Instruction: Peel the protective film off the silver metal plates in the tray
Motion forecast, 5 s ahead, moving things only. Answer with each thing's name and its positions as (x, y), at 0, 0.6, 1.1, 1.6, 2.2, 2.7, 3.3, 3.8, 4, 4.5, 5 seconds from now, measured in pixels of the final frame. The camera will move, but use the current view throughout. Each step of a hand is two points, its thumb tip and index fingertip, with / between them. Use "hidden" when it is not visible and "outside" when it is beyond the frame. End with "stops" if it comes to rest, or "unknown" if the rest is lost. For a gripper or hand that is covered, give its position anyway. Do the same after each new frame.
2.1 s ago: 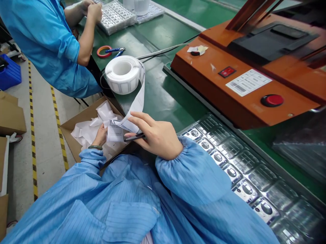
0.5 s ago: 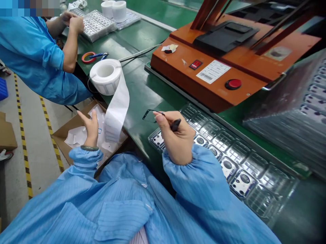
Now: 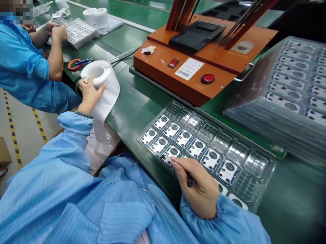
black tweezers: (184, 175) (201, 182) (205, 186) (203, 206) (241, 223) (231, 219) (253, 239) (250, 236) (242, 225) (215, 207) (213, 206)
white roll of backing tape: (97, 76) (110, 68) (118, 64) (118, 64) (118, 64) (118, 64) (118, 64) hidden hidden hidden hidden
dark blue adhesive film frame: (167, 155) (180, 158) (192, 160) (191, 172) (202, 175) (209, 182) (227, 191) (225, 191) (222, 189) (204, 184) (203, 184)
left hand: (105, 89)/(93, 78) (112, 77)/(107, 71) (142, 88)/(140, 73) (192, 161)/(182, 166) (200, 172)/(189, 171) (199, 182)/(193, 181) (199, 173)/(196, 163) (205, 187)/(201, 187) (203, 185)/(200, 186) (194, 182)/(190, 183) (194, 182)/(189, 184)
right hand: (173, 164)/(168, 160) (188, 168)/(186, 162) (191, 171)/(187, 164) (193, 186)/(195, 178) (221, 198)/(230, 188) (213, 196)/(209, 200) (227, 204)/(224, 208) (225, 204)/(221, 209) (222, 202)/(221, 207) (206, 195)/(206, 200) (205, 195)/(204, 200)

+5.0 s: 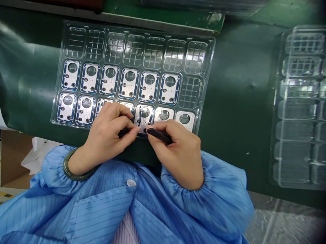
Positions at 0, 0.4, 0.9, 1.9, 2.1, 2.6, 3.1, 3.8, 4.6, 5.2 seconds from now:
black tweezers: (159, 136) (159, 136) (157, 135) (158, 137) (156, 135) (154, 136) (184, 145) (185, 148) (173, 152) (167, 155)
dark blue adhesive film frame: (145, 121) (144, 120) (144, 121) (145, 121) (145, 120) (144, 120) (164, 113) (168, 112) (153, 121) (144, 128)
silver metal plate: (144, 119) (144, 119) (144, 119) (144, 119) (144, 119) (144, 119) (165, 113) (168, 113) (153, 122) (144, 129)
left hand: (135, 125)/(132, 131) (136, 126)/(132, 131) (135, 126)/(131, 130) (132, 126)/(132, 128) (132, 125)/(132, 127) (134, 125)/(132, 127) (141, 128)/(144, 121) (153, 127)/(153, 113) (143, 127)/(149, 119) (136, 122)/(146, 115)
right hand: (150, 130)/(151, 135) (150, 129)/(150, 135) (150, 129)/(150, 135) (153, 133)/(149, 133) (152, 134)/(150, 133) (152, 133)/(151, 134) (164, 130)/(169, 134) (165, 130)/(170, 133) (156, 137)/(159, 139) (151, 141)/(152, 145)

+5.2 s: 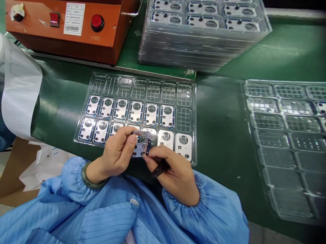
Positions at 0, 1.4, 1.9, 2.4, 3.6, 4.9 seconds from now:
black tweezers: (159, 169) (158, 175) (165, 173) (162, 172) (171, 162) (163, 164)
dark blue adhesive film frame: (141, 144) (139, 146) (138, 143) (140, 148) (149, 164) (141, 158)
silver metal plate: (141, 144) (139, 146) (137, 143) (139, 148) (148, 166) (141, 158)
left hand: (135, 138)/(142, 134) (133, 133)/(138, 136) (131, 132)/(136, 136) (132, 136)/(139, 140) (148, 149)/(149, 156) (138, 143)/(141, 151)
right hand: (146, 156)/(147, 159) (148, 160)/(145, 157) (152, 155)/(151, 152) (146, 157)/(148, 168) (158, 152)/(155, 161) (147, 156)/(151, 164)

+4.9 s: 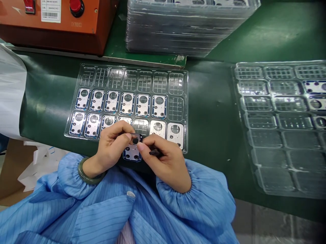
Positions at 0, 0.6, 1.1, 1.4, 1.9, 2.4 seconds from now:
black tweezers: (154, 152) (158, 169) (140, 165) (137, 164) (139, 173) (175, 176)
dark blue adhesive film frame: (133, 147) (128, 128) (128, 130) (128, 131) (130, 131) (139, 130)
silver metal plate: (132, 148) (128, 129) (128, 130) (128, 131) (130, 131) (138, 130)
left hand: (129, 133)/(133, 140) (122, 119)/(123, 124) (124, 119)/(124, 124) (124, 121)/(124, 126) (125, 123)/(127, 125) (137, 127)/(135, 121)
right hand: (139, 145)/(143, 153) (137, 147)/(141, 143) (134, 148)/(132, 147) (132, 144)/(135, 147) (131, 150)/(135, 153) (163, 145)/(156, 150)

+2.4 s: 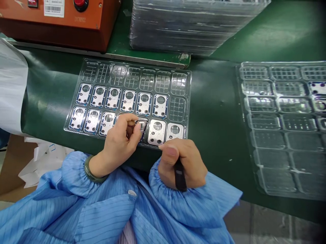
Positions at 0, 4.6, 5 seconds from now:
black tweezers: (179, 175) hidden (156, 151)
dark blue adhesive film frame: hidden (23, 148) (26, 155)
left hand: (139, 126)/(138, 119) (5, 148)/(15, 144) outside/(6, 145)

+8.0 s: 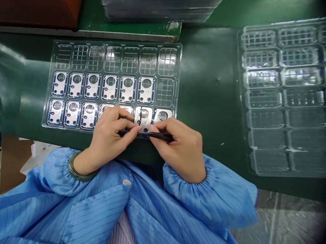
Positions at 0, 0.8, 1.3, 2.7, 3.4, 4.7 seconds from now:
black tweezers: (158, 136) (156, 135) (155, 134) (154, 130) (169, 138) (144, 141)
dark blue adhesive film frame: (145, 122) (145, 121) (144, 121) (144, 121) (150, 112) (135, 117)
silver metal plate: (144, 119) (144, 119) (144, 119) (144, 119) (150, 112) (135, 117)
left hand: (138, 125)/(136, 128) (136, 126)/(134, 129) (137, 126)/(134, 129) (133, 125)/(134, 126) (130, 127)/(135, 109) (123, 120)/(127, 121)
right hand: (150, 127)/(153, 135) (147, 126)/(152, 135) (146, 126)/(151, 134) (148, 129)/(154, 131) (153, 129)/(157, 131) (134, 131)/(136, 134)

